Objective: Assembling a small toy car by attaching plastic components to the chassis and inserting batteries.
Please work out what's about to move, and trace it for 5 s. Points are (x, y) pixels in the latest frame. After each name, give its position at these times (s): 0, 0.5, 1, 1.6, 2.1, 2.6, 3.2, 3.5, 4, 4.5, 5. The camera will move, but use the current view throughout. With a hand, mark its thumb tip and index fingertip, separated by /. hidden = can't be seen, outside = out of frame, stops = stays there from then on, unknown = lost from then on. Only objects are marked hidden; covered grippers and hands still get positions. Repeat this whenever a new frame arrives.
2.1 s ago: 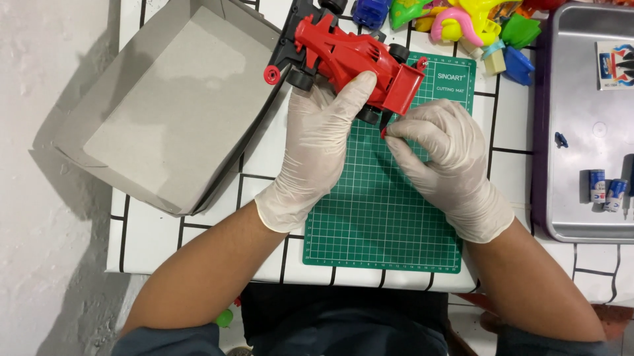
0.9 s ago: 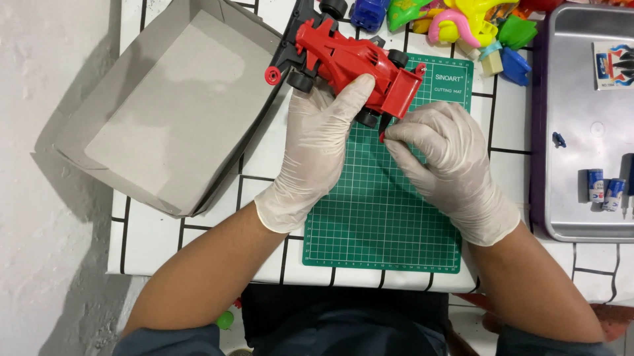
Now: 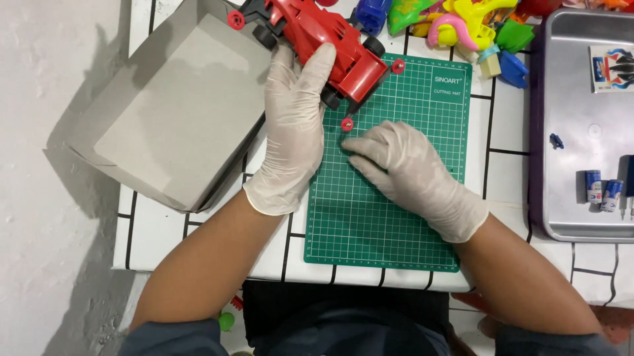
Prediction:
black toy car chassis: (317, 47) (353, 56) (415, 118) (424, 161) (422, 163) (421, 164) (420, 163) (419, 163) (419, 161) (419, 151) (411, 155)
red toy car body shell: (327, 44) (361, 59) (416, 122) (434, 170) (432, 171) (430, 172) (428, 170) (427, 170) (428, 168) (422, 156) (413, 150)
left hand: (327, 51)/(319, 21) (359, 64)/(363, 27) (419, 132)/(428, 102) (445, 182)/(446, 129) (446, 184)/(449, 140) (442, 183)/(446, 131) (441, 183)/(444, 123) (441, 183)/(441, 123) (441, 181)/(443, 120) (431, 162)/(438, 125) (412, 136)/(425, 146)
right hand: (350, 157)/(345, 143) (338, 151)/(339, 140) (488, 71)/(490, 72) (459, 100)/(461, 100) (454, 101)/(456, 103) (449, 101)/(453, 102) (450, 100)/(458, 107) (451, 103)/(457, 105) (451, 109)/(462, 97) (465, 101)/(459, 93) (503, 76)/(501, 61)

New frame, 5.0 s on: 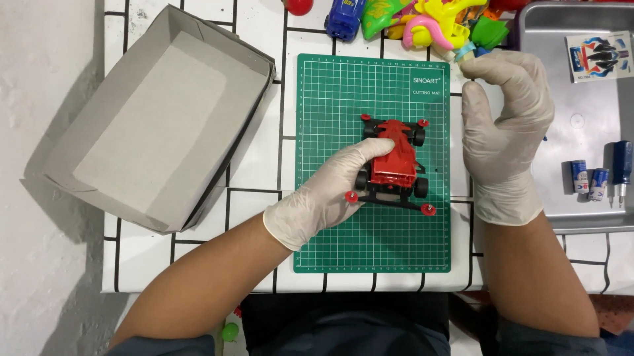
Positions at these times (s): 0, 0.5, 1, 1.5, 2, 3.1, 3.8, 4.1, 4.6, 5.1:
black toy car chassis: (392, 161) (402, 169) (400, 159) (342, 97) (339, 93) (398, 175) stops
red toy car body shell: (394, 155) (404, 167) (401, 156) (344, 93) (342, 91) (406, 185) (404, 184) (402, 183) stops
left hand: (391, 142)/(406, 150) (406, 164)/(412, 144) (402, 157)/(418, 136) (346, 97)/(341, 68) (347, 94)/(339, 64) (426, 188)/(414, 124) (424, 186)/(412, 122) (423, 184)/(408, 117) (424, 185)/(412, 120) (423, 184)/(411, 123)
right hand: (473, 79)/(470, 65) (477, 80)/(469, 69) (473, 81)/(454, 72) (378, 130)/(370, 126) (384, 125)/(384, 117) (386, 142)/(395, 138) (381, 145)/(392, 134) (395, 137)/(394, 138) (395, 135)/(393, 136) (399, 131)/(393, 134)

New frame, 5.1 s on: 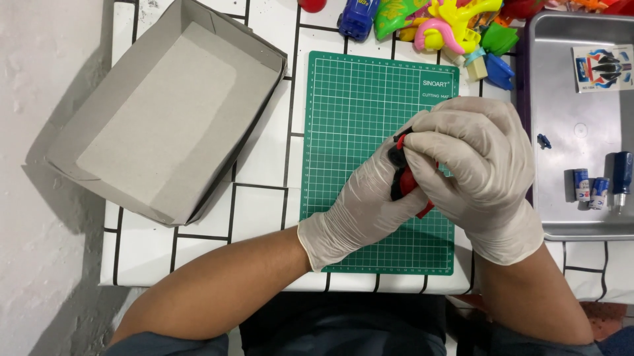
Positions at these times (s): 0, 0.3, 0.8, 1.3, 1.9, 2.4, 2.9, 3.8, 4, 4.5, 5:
black toy car chassis: (406, 175) (406, 174) (407, 169) (407, 170) (391, 129) (353, 102) (347, 105) (350, 105) (364, 105) (382, 108) (376, 105)
red toy car body shell: (410, 183) (409, 182) (411, 181) (411, 183) (398, 132) (356, 98) (351, 101) (353, 102) (367, 99) (384, 106) (378, 102)
left hand: (434, 185)/(424, 123) (434, 185)/(425, 123) (436, 185)/(425, 117) (438, 186)/(434, 130) (411, 142)/(408, 117) (363, 100)/(360, 73) (359, 100)/(359, 92) (360, 101)/(360, 85) (372, 100)/(375, 77) (397, 110)/(386, 89) (386, 105)/(374, 89)
right hand: (415, 130)/(409, 132) (415, 129)/(410, 134) (421, 129)/(420, 129) (417, 124)/(411, 130) (455, 128)/(452, 112) (365, 175)/(368, 169) (356, 177)/(361, 173) (365, 177)/(368, 170) (418, 137)/(416, 115) (402, 117)/(395, 107) (406, 142)/(392, 110)

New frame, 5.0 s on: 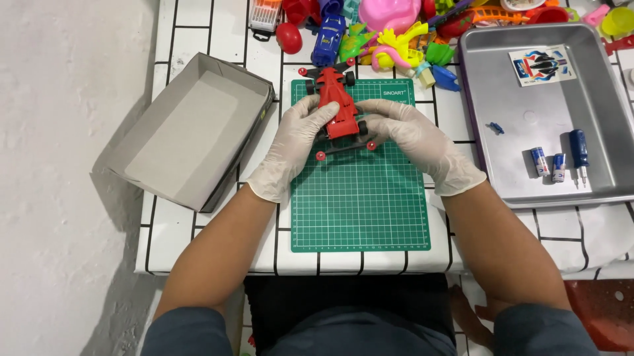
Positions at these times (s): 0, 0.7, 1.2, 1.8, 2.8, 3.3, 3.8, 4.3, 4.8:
black toy car chassis: (336, 107) (338, 104) (338, 102) (353, 103) (354, 115) (325, 105) (312, 105) (305, 102) (297, 99)
red toy car body shell: (337, 104) (340, 102) (339, 100) (353, 108) (360, 117) (327, 103) (318, 104) (313, 102) (303, 98)
small black plastic clip: hidden hidden hidden hidden hidden hidden hidden (346, 134) (356, 151)
left hand: (342, 104)/(337, 97) (351, 106)/(340, 89) (349, 106)/(334, 81) (357, 121)/(346, 85) (355, 121)/(345, 91) (325, 93)/(326, 92) (315, 97)/(324, 94) (308, 95)/(316, 93) (290, 88)/(303, 89)
right hand: (360, 130)/(350, 110) (343, 146)/(339, 124) (360, 143)/(354, 97) (355, 122)/(358, 99) (364, 114)/(363, 103) (354, 127)/(361, 113) (338, 131)/(352, 124) (341, 128)/(345, 125) (358, 146)/(361, 134)

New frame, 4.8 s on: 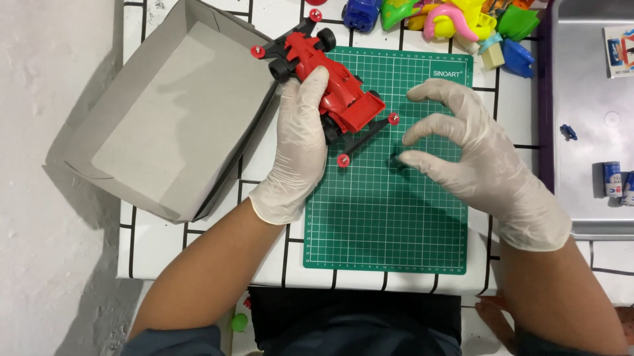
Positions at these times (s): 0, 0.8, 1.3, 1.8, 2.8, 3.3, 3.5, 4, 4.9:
black toy car chassis: (326, 87) (353, 102) (388, 129) (392, 153) (390, 147) (359, 107) (363, 109) (379, 110) (377, 101)
red toy car body shell: (333, 84) (428, 77) (408, 79) (408, 79) (408, 79) (400, 107) (408, 108) (448, 102) (448, 95)
small black plastic clip: (396, 161) (390, 208) stops
left hand: (319, 72)/(334, 71) (348, 83)/(378, 94) (387, 119)/(409, 122) (401, 143)/(417, 136) (395, 135)/(394, 146) (354, 86)/(362, 101) (359, 89)/(365, 95) (374, 99)/(384, 91) (369, 91)/(379, 90)
right hand: (403, 161)/(410, 147) (456, 99)/(454, 86) (426, 119)/(431, 106) (406, 121)/(414, 102) (406, 120)/(410, 107) (395, 148)/(396, 97) (401, 147)/(394, 118) (432, 122)/(432, 116) (414, 132)/(407, 132)

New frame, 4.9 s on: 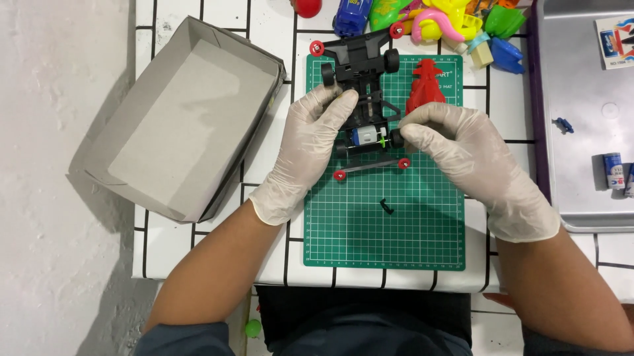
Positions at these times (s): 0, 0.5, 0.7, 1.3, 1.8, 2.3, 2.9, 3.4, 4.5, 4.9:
black toy car chassis: (364, 104) (363, 103) (360, 99) (358, 100) (363, 103) (385, 144) stops
left hand: (354, 94)/(366, 93) (353, 95)/(363, 87) (350, 91)/(362, 88) (349, 90)/(360, 86) (353, 95)/(364, 86) (387, 133)/(399, 123) (391, 139)/(401, 135) (384, 124)/(394, 151) (374, 126)/(395, 111) (375, 124)/(394, 104)
right hand: (403, 132)/(398, 132) (402, 137)/(396, 137) (395, 150)/(394, 119) (394, 148)/(391, 118) (399, 135)/(391, 139) (404, 120)/(408, 82) (409, 121)/(406, 88) (407, 126)/(404, 92) (389, 138)/(387, 126) (390, 134)/(387, 124)

